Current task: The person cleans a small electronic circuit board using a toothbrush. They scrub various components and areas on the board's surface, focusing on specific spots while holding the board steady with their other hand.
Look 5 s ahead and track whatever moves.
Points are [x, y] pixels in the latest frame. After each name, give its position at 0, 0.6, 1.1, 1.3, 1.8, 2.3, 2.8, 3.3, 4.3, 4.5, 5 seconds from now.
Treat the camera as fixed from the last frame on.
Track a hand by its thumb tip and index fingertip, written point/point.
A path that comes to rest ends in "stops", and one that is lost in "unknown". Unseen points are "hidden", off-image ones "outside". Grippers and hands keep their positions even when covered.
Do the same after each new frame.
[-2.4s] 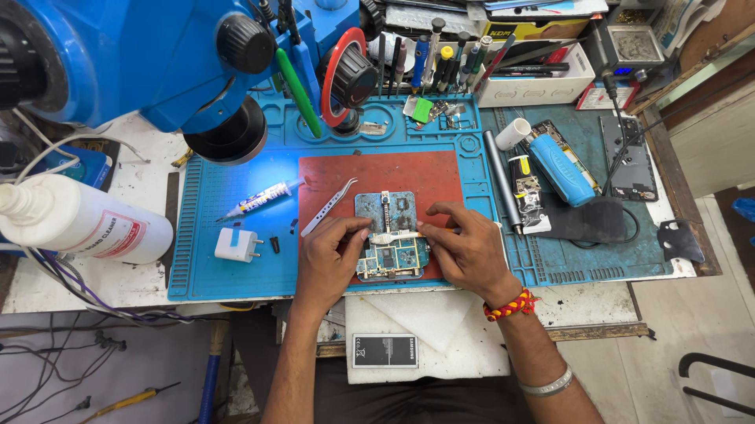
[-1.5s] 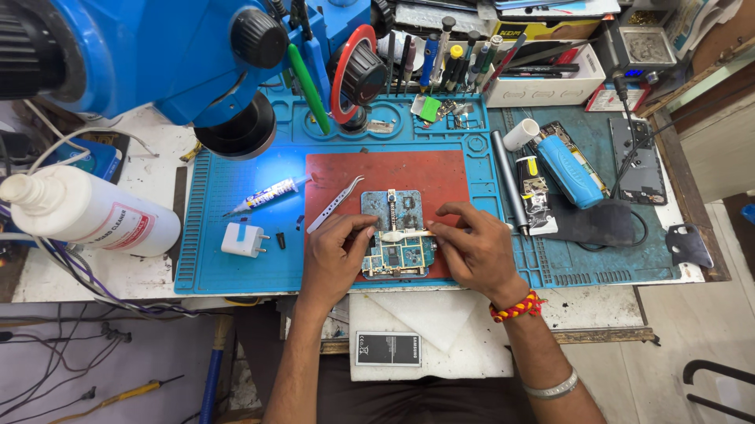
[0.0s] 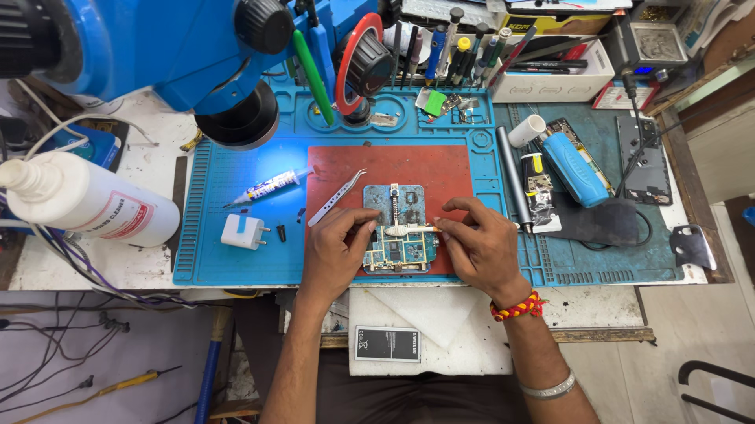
right hand: [446, 233]/[435, 223] [445, 232]/[437, 221] [447, 232]/[437, 223] [445, 235]/[435, 227] [447, 236]/[435, 226] [446, 240]/[433, 227] [446, 238]/[433, 228] [432, 237]/[433, 231] [443, 250]/[413, 237] [441, 248]/[413, 234] [435, 238]/[411, 227]

